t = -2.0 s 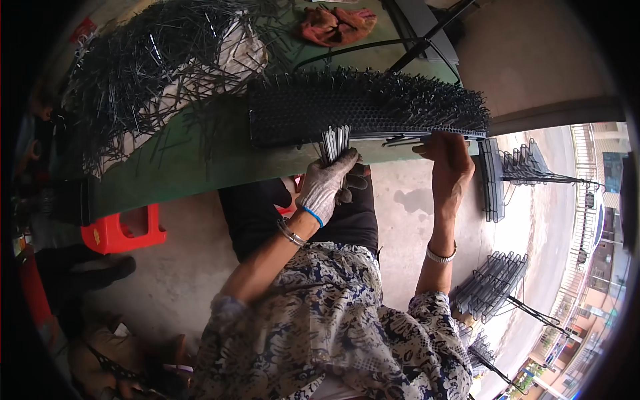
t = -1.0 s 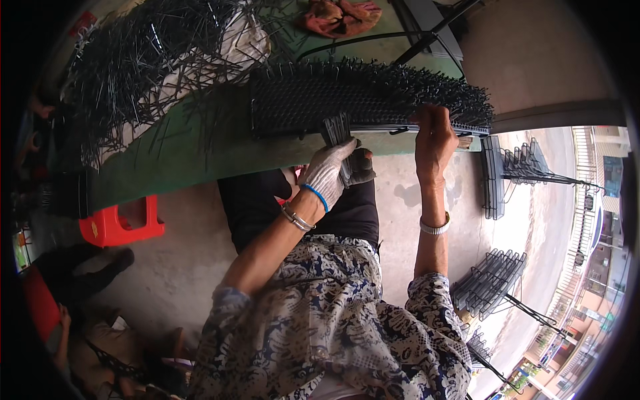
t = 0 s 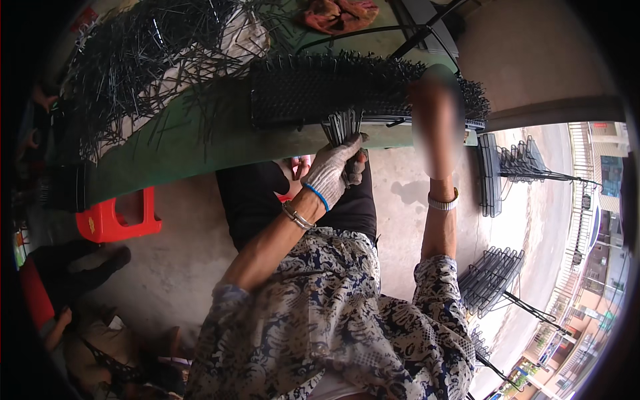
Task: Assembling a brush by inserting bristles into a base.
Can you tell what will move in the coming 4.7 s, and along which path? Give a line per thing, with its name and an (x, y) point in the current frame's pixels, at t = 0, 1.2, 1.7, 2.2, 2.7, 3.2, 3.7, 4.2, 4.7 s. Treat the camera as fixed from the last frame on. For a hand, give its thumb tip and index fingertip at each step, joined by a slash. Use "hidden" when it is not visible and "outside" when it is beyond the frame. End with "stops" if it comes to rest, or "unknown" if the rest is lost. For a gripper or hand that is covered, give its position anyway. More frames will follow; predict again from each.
bundle of black bristles: (344, 135) (353, 139) (348, 136) (339, 137) (337, 139) (337, 133) (323, 123) (325, 124) (332, 127)
left hand: (357, 136)/(364, 142) (369, 145)/(371, 154) (366, 144)/(366, 154) (357, 142)/(360, 152) (356, 143)/(360, 152) (357, 138)/(360, 147) (338, 124)/(342, 133) (345, 126)/(349, 134) (351, 133)/(352, 140)
right hand: (411, 88)/(410, 84) (387, 124)/(385, 128) (395, 122)/(392, 126) (435, 106)/(432, 103) (410, 102)/(412, 97) (383, 119)/(381, 119) (403, 79)/(405, 76) (371, 99)/(370, 95) (414, 80)/(414, 78)

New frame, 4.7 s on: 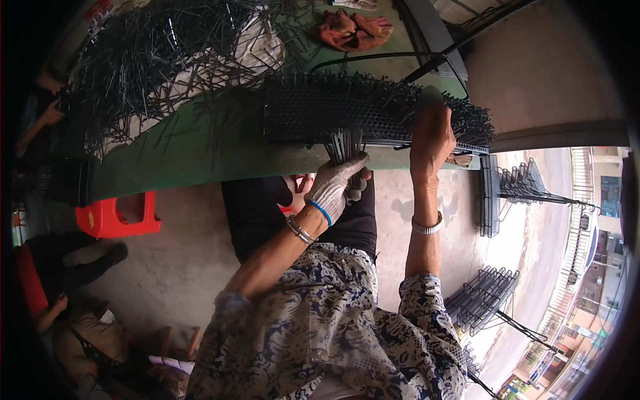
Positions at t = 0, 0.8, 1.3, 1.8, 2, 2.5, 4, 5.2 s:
right hand: (427, 109)/(426, 106) (413, 107)/(413, 105) (384, 137)/(381, 138) (420, 106)/(422, 105) (416, 101)/(419, 103) (405, 114)/(407, 113) (387, 137)/(388, 138) (412, 121)/(413, 117)

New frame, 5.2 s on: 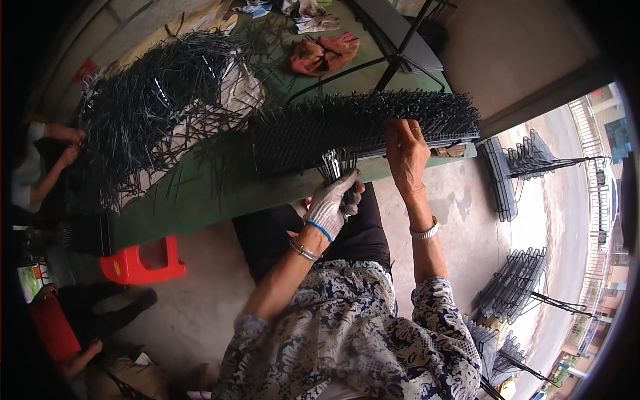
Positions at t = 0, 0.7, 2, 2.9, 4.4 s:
right hand: (393, 127)/(393, 123) (383, 156)/(382, 156) (391, 155)/(389, 156) (401, 126)/(402, 124) (380, 112)/(380, 111)

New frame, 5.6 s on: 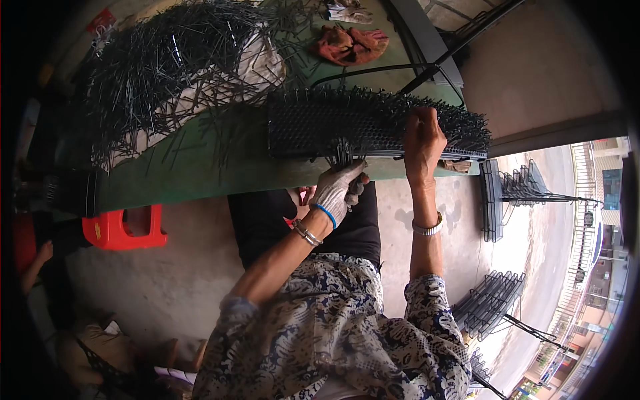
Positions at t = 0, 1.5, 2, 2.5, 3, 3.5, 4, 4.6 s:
right hand: (415, 113)/(417, 113) (396, 144)/(394, 143) (416, 121)/(418, 118) (400, 119)/(400, 116) (401, 145)/(400, 145) (416, 117)/(420, 116) (408, 112)/(409, 109) (390, 144)/(388, 144)

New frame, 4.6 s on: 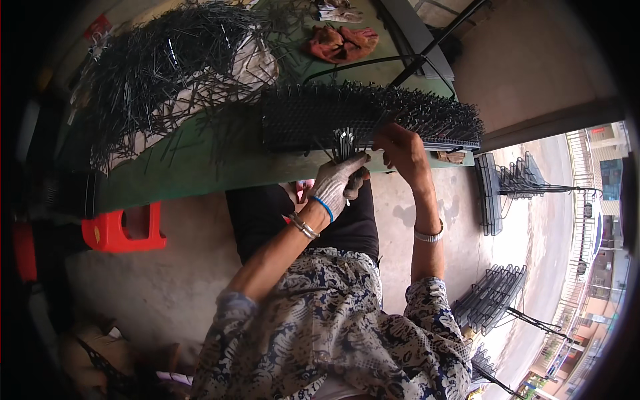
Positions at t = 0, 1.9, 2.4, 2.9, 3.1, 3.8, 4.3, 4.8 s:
left hand: (364, 156)/(367, 164) (356, 152)/(357, 158) (357, 153)/(358, 160) (364, 158)/(367, 165) (363, 158)/(367, 166) (354, 155)/(357, 162) (356, 156)/(356, 166) (349, 151)/(351, 162)
right hand: (383, 135)/(381, 136) (423, 122)/(422, 121) (405, 120)/(403, 119) (377, 149)/(375, 151) (384, 148)/(381, 152) (419, 131)/(417, 131) (405, 132)/(407, 127) (392, 124)/(391, 124)

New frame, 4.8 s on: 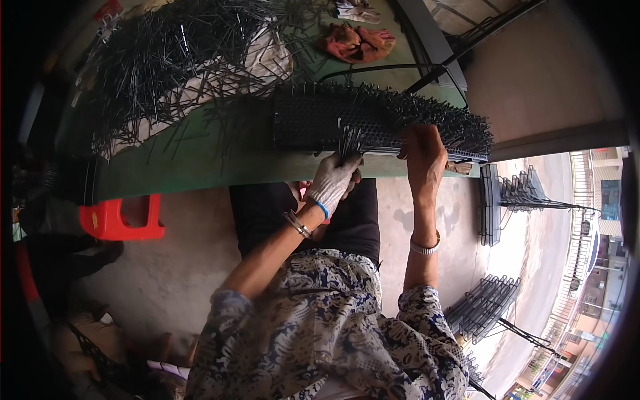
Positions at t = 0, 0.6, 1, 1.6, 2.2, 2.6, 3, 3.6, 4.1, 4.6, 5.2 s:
bundle of black bristles: (350, 147) (361, 152) (362, 152) (370, 161) (352, 150) (346, 149) (346, 148) (347, 147) (345, 147) stops
left hand: (360, 155)/(361, 166) (370, 161)/(368, 172) (371, 164)/(368, 173) (376, 169)/(372, 181) (361, 158)/(362, 163) (355, 151)/(361, 157) (356, 153)/(359, 160) (359, 154)/(362, 158) (357, 150)/(361, 158) stops
right hand: (406, 132)/(405, 131) (412, 108)/(412, 106) (401, 109)/(402, 106) (377, 135)/(372, 133) (409, 102)/(408, 102) (403, 102)/(403, 101) (392, 104)/(394, 101) (381, 133)/(378, 128) (412, 113)/(411, 111) (393, 111)/(393, 105) (393, 133)/(392, 132)

